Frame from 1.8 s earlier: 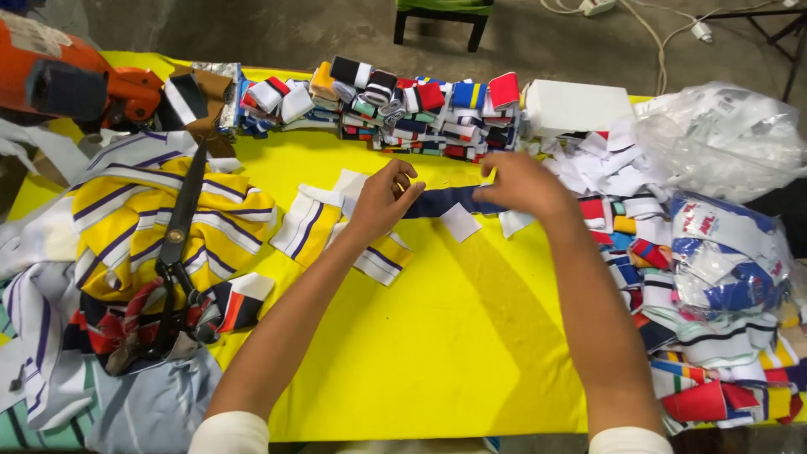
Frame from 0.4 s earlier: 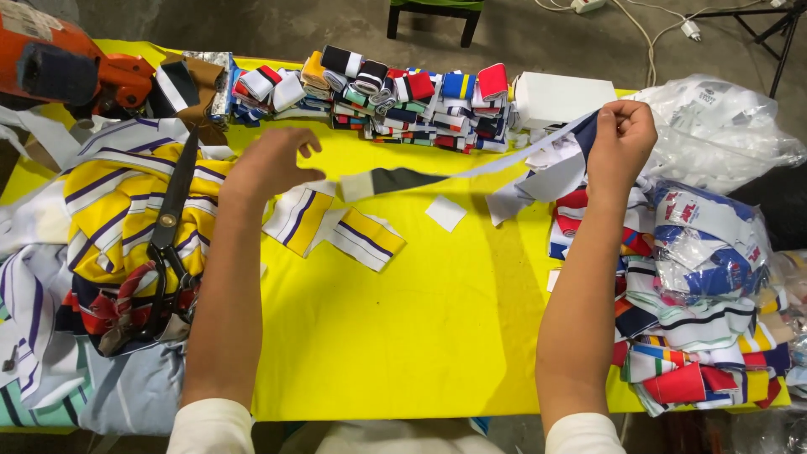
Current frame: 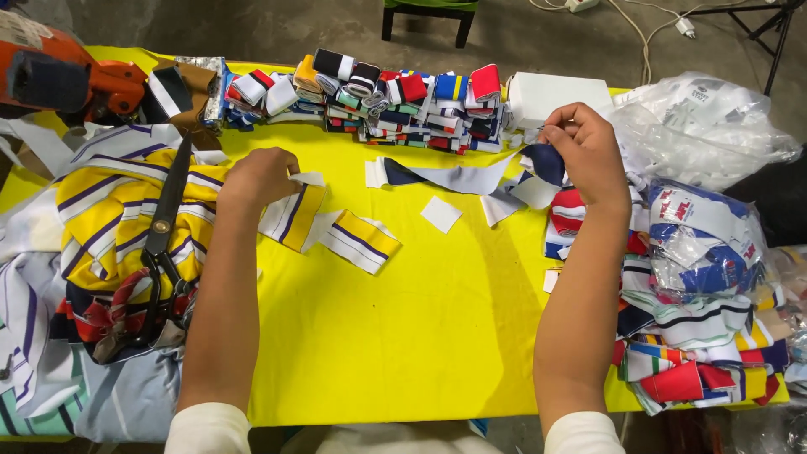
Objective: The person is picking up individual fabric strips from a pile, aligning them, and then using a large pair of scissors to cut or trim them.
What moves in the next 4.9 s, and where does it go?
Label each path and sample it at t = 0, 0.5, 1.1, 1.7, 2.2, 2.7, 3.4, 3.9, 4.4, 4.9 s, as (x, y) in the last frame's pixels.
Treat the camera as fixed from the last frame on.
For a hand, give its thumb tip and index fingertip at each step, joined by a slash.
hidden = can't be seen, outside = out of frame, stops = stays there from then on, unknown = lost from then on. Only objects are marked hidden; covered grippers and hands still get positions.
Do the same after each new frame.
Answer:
large black tailor scissors: (161, 226) (161, 226) (161, 226) (161, 226) (161, 226) (178, 230) (423, 125) (444, 134) (419, 152) (513, 163)
navy and light blue fabric strip: (485, 178) (516, 187) stops
yellow, white and purple striped fabric strip: (322, 227) (373, 208) (414, 200) (367, 193) (381, 189) (370, 190) (370, 190) (370, 190) (370, 190) (376, 187)
left hand: (297, 190)/(299, 176) (380, 183)/(389, 169) (412, 224)/(405, 205) (322, 193)/(308, 151) (381, 182)/(381, 168) (383, 184)/(383, 170) (372, 168)/(377, 160) (394, 155)/(469, 161) (443, 196)/(457, 178) (378, 181)/(376, 173)
right hand: (549, 129)/(546, 123) (421, 204)/(415, 161) (568, 88)/(549, 88) (517, 170)/(541, 165) (140, 341)/(100, 297) (168, 339)/(118, 310) (493, 208)/(533, 189) (460, 257)/(499, 259) (409, 225)/(433, 189) (462, 222)/(493, 185)

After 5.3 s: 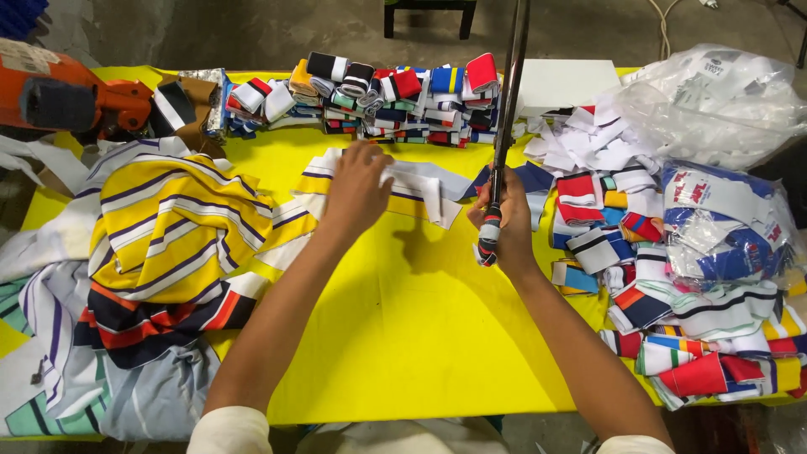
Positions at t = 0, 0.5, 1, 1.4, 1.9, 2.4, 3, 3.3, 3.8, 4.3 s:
large black tailor scissors: (502, 145) (525, 157) (477, 174) (413, 209) (408, 214) (400, 225) (398, 231) (402, 227) (406, 225) (411, 221)
yellow, white and purple striped fabric strip: (334, 179) (343, 180) (328, 175) (324, 156) (300, 203) (292, 145) (304, 161) (312, 160) (342, 168) (352, 173)
left hand: (387, 182)/(391, 164) (440, 173)/(443, 161) (376, 145)/(382, 155) (313, 121)/(317, 128) (300, 178)/(283, 169) (272, 96)/(279, 94) (309, 107)/(316, 98) (326, 112)/(321, 104) (355, 113)/(355, 89) (362, 115)/(355, 77)
right hand: (463, 209)/(492, 167) (480, 198)/(507, 172) (458, 226)/(466, 189) (421, 268)/(410, 239) (420, 272)/(408, 245) (420, 285)/(401, 252) (415, 291)/(400, 255) (427, 292)/(398, 250) (422, 293)/(402, 243) (428, 298)/(408, 243)

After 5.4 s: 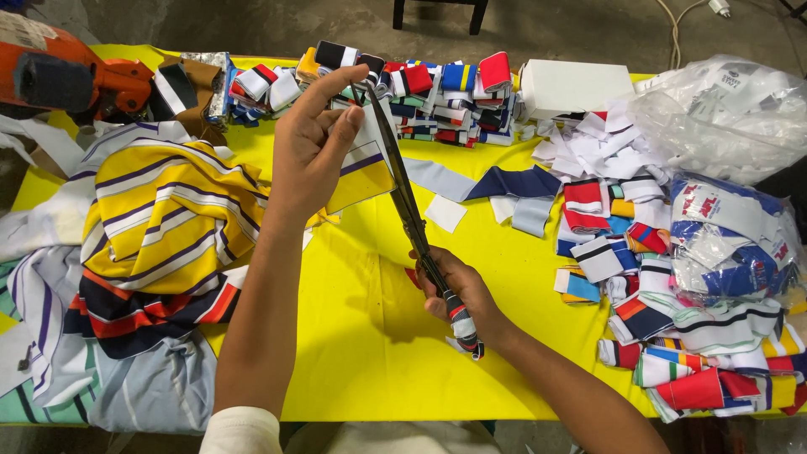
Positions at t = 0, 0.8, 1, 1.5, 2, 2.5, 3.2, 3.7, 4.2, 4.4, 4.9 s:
large black tailor scissors: (414, 226) (411, 228) (411, 229) (410, 230) (408, 231) (409, 233) (427, 224) (441, 224) (388, 246) (390, 251) (403, 241)
yellow, white and purple striped fabric strip: (353, 177) (349, 178) (349, 178) (348, 180) (346, 182) (347, 183) (353, 188) (343, 198) (298, 171) (306, 170) (337, 190)
left hand: (360, 109)/(364, 73) (345, 107)/(358, 76) (342, 108)/(357, 76) (343, 106)/(357, 76) (342, 109)/(355, 79) (341, 109)/(355, 78) (379, 142)/(383, 115) (377, 155)/(385, 117) (312, 104)/(303, 73) (327, 117)/(313, 81) (371, 155)/(360, 86)
right hand: (425, 300)/(412, 262) (417, 297)/(411, 259) (417, 297)/(411, 259) (414, 294)/(410, 267) (413, 295)/(409, 271) (424, 306)/(409, 275) (426, 305)/(419, 275) (432, 264)/(423, 259) (424, 324)/(383, 289) (428, 330)/(385, 289) (430, 319)/(397, 274)

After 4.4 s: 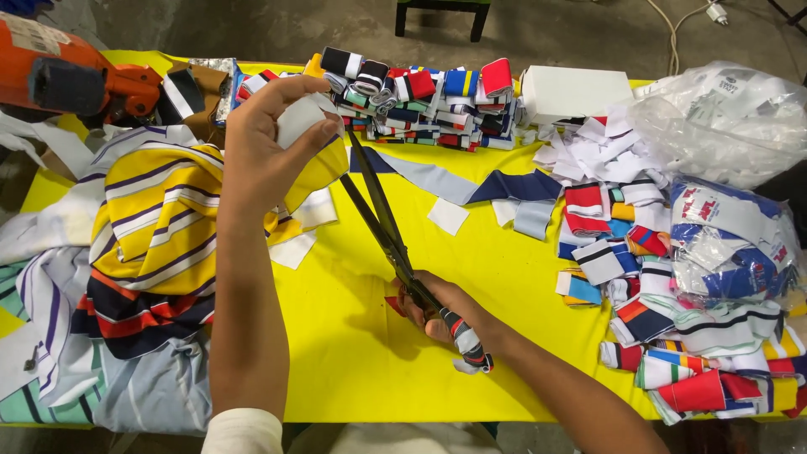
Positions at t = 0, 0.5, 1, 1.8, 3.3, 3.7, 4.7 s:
large black tailor scissors: (396, 251) (409, 241) (409, 240) (410, 239) (415, 234) (425, 227) (473, 195)
yellow, white and purple striped fabric strip: (315, 170) (347, 190) (347, 194) (344, 195) (352, 200) (338, 195) (357, 230)
left hand: (337, 119)/(324, 84) (380, 156)/(370, 89) (383, 166)/(375, 90) (374, 167)/(368, 78) (395, 185)/(376, 73) (379, 166)/(362, 77) (471, 205)/(453, 180)
right hand: (435, 328)/(391, 289) (436, 317)/(402, 274) (434, 312)/(405, 278) (424, 308)/(408, 276) (417, 299)/(415, 274) (432, 279)/(418, 257) (443, 247)/(468, 212)

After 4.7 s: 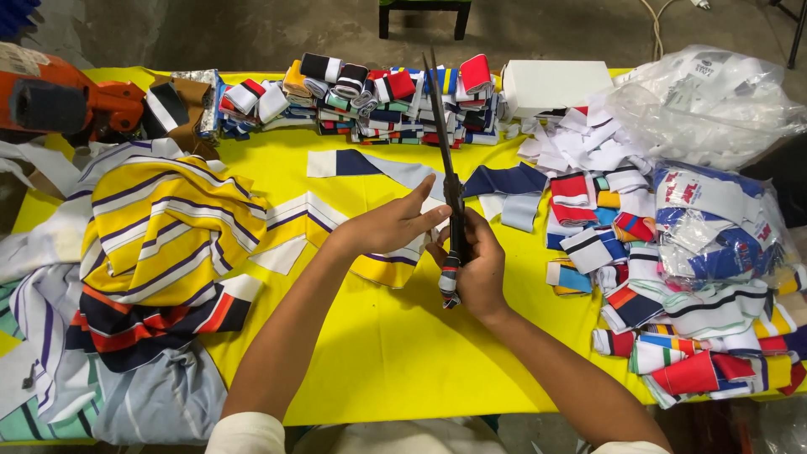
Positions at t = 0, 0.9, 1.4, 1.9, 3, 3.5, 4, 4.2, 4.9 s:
large black tailor scissors: (454, 192) (513, 186) (542, 198) (593, 195) (538, 183) (466, 196) (396, 227) (386, 235) (398, 230)
yellow, white and purple striped fabric strip: (340, 232) (350, 234) (356, 209) (352, 198) (389, 179) (346, 161) (302, 132) (281, 123) (313, 126)
left hand: (450, 201)/(434, 177) (415, 232)/(408, 233) (290, 166)/(279, 180) (237, 68)/(278, 78) (380, 161)/(385, 161) (343, 130)/(344, 159) (321, 118)/(304, 107) (296, 115)/(273, 102) (335, 146)/(307, 127)
right hand: (428, 244)/(450, 208) (456, 246)/(477, 214) (481, 235)/(514, 207) (523, 227)/(556, 198) (472, 223)/(502, 195) (440, 240)/(456, 203) (402, 279)/(393, 276) (409, 292)/(399, 294) (412, 290)/(406, 287)

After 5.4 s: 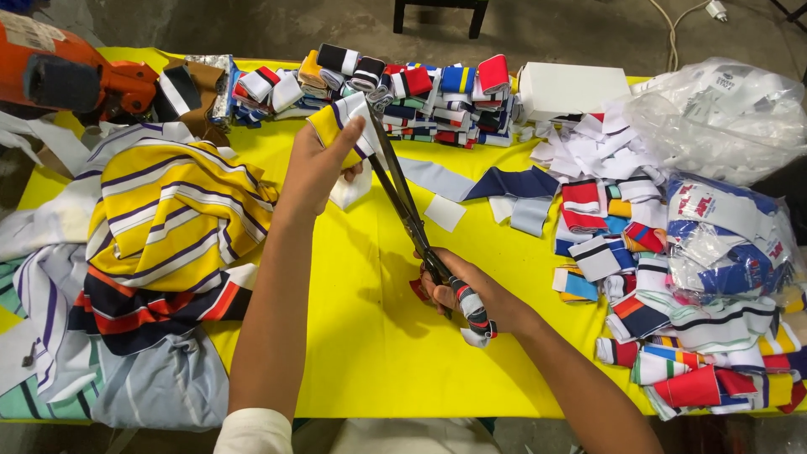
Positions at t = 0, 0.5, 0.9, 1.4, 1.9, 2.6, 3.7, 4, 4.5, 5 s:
yellow, white and purple striped fabric strip: (345, 132) (337, 132) (347, 126) (358, 121) stops
left hand: (358, 122)/(341, 128) (348, 119)/(327, 124) (369, 135)/(347, 126) (391, 141)/(361, 120) (373, 124)/(366, 121) (349, 124)/(366, 122) (338, 114)/(363, 107) (336, 112)/(364, 105) (339, 109)/(365, 108) (335, 117)/(356, 119)

